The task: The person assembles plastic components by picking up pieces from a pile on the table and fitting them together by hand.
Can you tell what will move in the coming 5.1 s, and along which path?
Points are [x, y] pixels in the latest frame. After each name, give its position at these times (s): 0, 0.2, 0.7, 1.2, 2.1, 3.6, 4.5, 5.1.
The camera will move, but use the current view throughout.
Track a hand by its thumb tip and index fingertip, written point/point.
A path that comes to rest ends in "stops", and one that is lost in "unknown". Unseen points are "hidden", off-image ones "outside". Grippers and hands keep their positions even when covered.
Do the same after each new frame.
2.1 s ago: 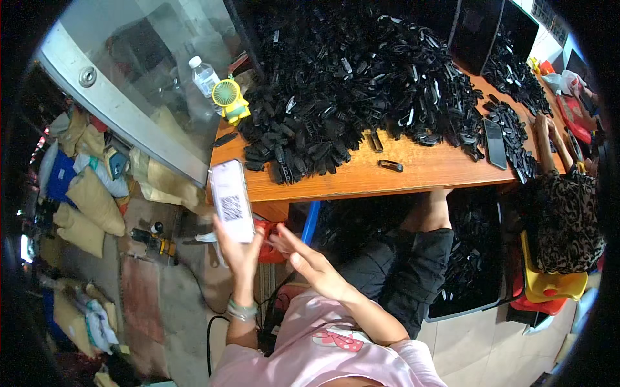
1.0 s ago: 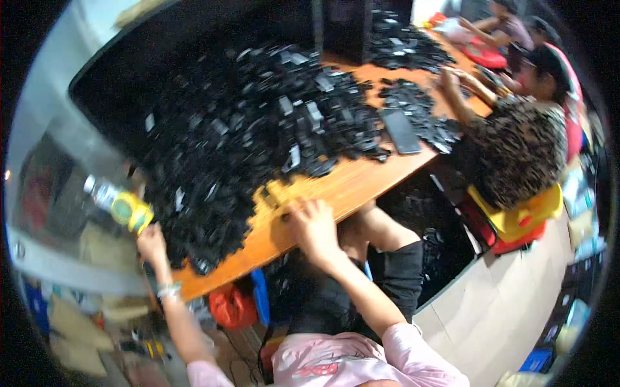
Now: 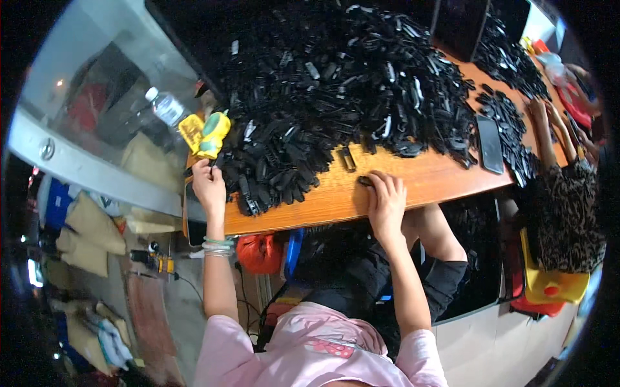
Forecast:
small yellow fan: [209, 134] [209, 134] [209, 134] [209, 134] [209, 134] [179, 145] [193, 129] [191, 129]
black plastic clip frame: [366, 181] [363, 181] [355, 207] [358, 231] [357, 246] hidden hidden hidden
black plastic clip cover: [212, 164] [213, 174] [340, 223] [341, 228] [348, 242] hidden hidden hidden
left hand: [212, 164]/[205, 158] [206, 178]/[200, 171] [338, 228]/[341, 210] [340, 236]/[340, 218] [350, 249]/[355, 230] [163, 131]/[168, 127] [185, 118]/[179, 111] [194, 122]/[165, 121]
right hand: [370, 186]/[372, 171] [369, 184]/[370, 170] [357, 212]/[360, 195] [357, 236]/[354, 215] [354, 254]/[362, 232] [331, 273]/[328, 263] stops

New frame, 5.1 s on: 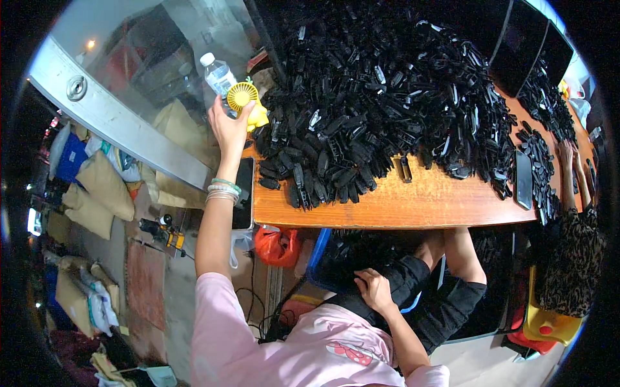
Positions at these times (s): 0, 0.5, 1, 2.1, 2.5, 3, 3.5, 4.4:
large pile of black plastic parts: [380, 108] [380, 108] [380, 108] [384, 108] [394, 104] [388, 105] [400, 119] [405, 114]
left hand: [253, 98]/[219, 91] [257, 107]/[242, 102] [262, 135]/[252, 140] [286, 127]/[270, 112] [325, 126]/[299, 109] [313, 135]/[302, 121] [304, 169]/[290, 152] unknown
right hand: [357, 277]/[356, 271] [357, 276]/[356, 269] [358, 276]/[356, 269] [289, 205]/[281, 186] [331, 207]/[320, 190] [341, 210]/[333, 186] [351, 208]/[344, 188] [498, 130]/[500, 116]

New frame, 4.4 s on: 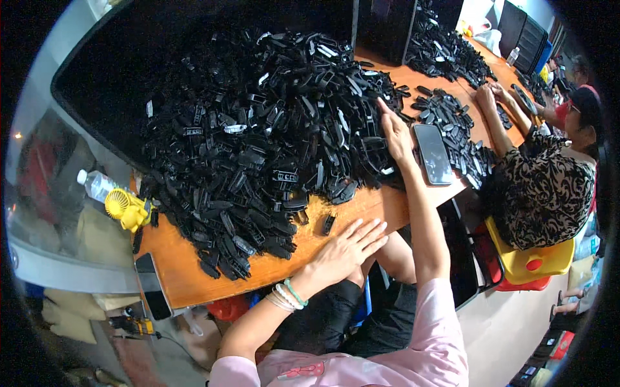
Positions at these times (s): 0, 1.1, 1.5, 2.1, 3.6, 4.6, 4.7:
large pile of black plastic parts: [266, 145] [270, 155] [265, 162] [258, 174] stops
black plastic clip frame: hidden hidden hidden [384, 178] [349, 302] [331, 296] [330, 295]
right hand: [381, 112]/[379, 95] [400, 141]/[404, 132] [370, 169]/[376, 157] [387, 184]/[389, 180] [342, 309]/[343, 292] [328, 311]/[320, 294] [326, 310]/[319, 292]

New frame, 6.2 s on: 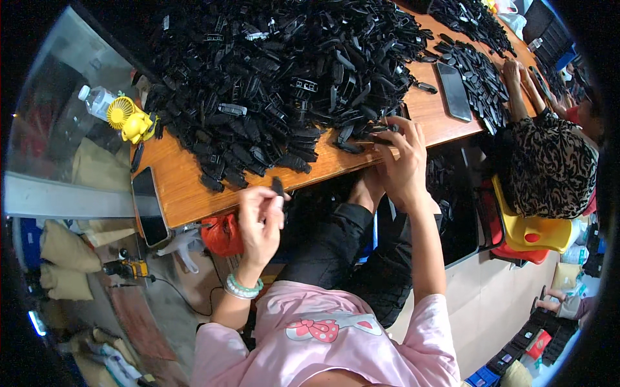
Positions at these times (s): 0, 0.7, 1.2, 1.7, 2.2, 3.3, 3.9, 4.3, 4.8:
black plastic clip frame: [382, 138] [347, 204] [336, 207] [333, 215] hidden hidden hidden hidden hidden
black plastic clip cover: [278, 188] [324, 212] [328, 209] [323, 216] hidden hidden hidden hidden hidden
black plastic clip frame: [349, 147] [349, 147] [349, 147] [349, 147] [349, 147] [342, 153] [316, 205] [312, 204] [310, 209]
black plastic clip cover: hidden hidden hidden hidden hidden [271, 196] [300, 209] [305, 206] [300, 210]
left hand: [280, 199]/[269, 190] [326, 219]/[324, 203] [334, 218]/[330, 203] [319, 226]/[321, 203] [291, 182]/[293, 161] [271, 201]/[262, 177] [303, 217]/[295, 200] [308, 214]/[301, 199] [296, 211]/[302, 199]
right hand: [381, 144]/[379, 131] [348, 208]/[338, 181] [339, 223]/[336, 196] [327, 227]/[328, 200] [329, 208]/[327, 183] [352, 162]/[349, 143] [324, 215]/[314, 191] [323, 218]/[311, 194] [308, 217]/[314, 201]

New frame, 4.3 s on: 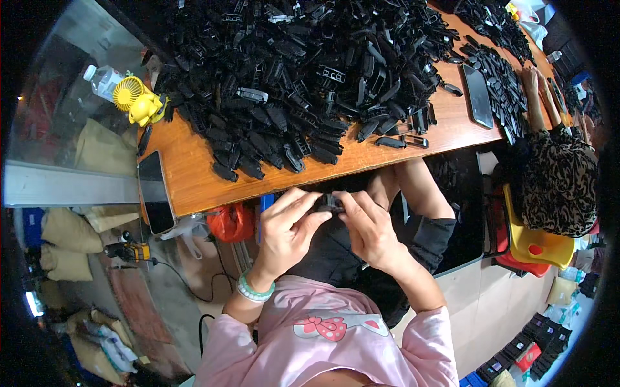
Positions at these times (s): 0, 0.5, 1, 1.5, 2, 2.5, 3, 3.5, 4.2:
black plastic clip frame: [390, 142] [390, 142] [390, 142] [396, 164] [329, 181] [320, 194] [319, 202] [328, 207] hidden
black plastic clip cover: [293, 159] [293, 159] [281, 162] [271, 165] [281, 170] [302, 191] [310, 202] [316, 207] hidden
left hand: [327, 211]/[321, 194] [315, 207]/[321, 194] [309, 164]/[302, 156] [296, 176]/[285, 168] [277, 183]/[271, 179] [305, 201]/[300, 189] [311, 208]/[302, 190] [313, 207]/[318, 189] [290, 144]/[296, 136]
right hand: [342, 216]/[333, 191] [327, 213]/[334, 197] [396, 150]/[399, 136] [386, 160]/[390, 149] [321, 180]/[319, 169] [320, 198]/[321, 176] [322, 212]/[318, 187] [319, 216]/[326, 189] [412, 149]/[414, 137]

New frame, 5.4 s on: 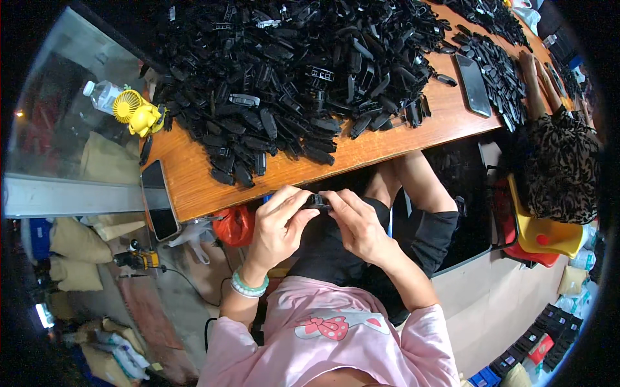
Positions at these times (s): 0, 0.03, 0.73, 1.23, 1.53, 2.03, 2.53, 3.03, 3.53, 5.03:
black plastic clip frame: hidden hidden hidden [396, 137] [352, 176] [344, 196] [337, 201] [341, 200] hidden hidden
black plastic clip cover: [319, 156] [319, 156] [319, 156] [325, 162] [318, 178] [330, 197] [326, 201] [329, 200] hidden hidden
black plastic clip cover: hidden hidden [319, 147] [319, 147] [319, 147] [319, 147] [319, 147] [319, 147] [327, 147] [345, 190]
left hand: [313, 207]/[309, 189] [314, 206]/[310, 190] [318, 192]/[322, 173] [316, 169]/[321, 154] [319, 186]/[313, 166] [331, 203]/[326, 183] [327, 206]/[324, 187] [328, 207]/[334, 186] [318, 150]/[316, 139] [345, 193]/[352, 173]
right hand: [332, 214]/[324, 188] [332, 214]/[323, 188] [338, 201]/[341, 187] [387, 138]/[398, 135] [356, 181]/[360, 153] [350, 205]/[344, 177] [350, 212]/[341, 187] [340, 204]/[344, 186] [374, 146]/[373, 138] [361, 185]/[362, 172]

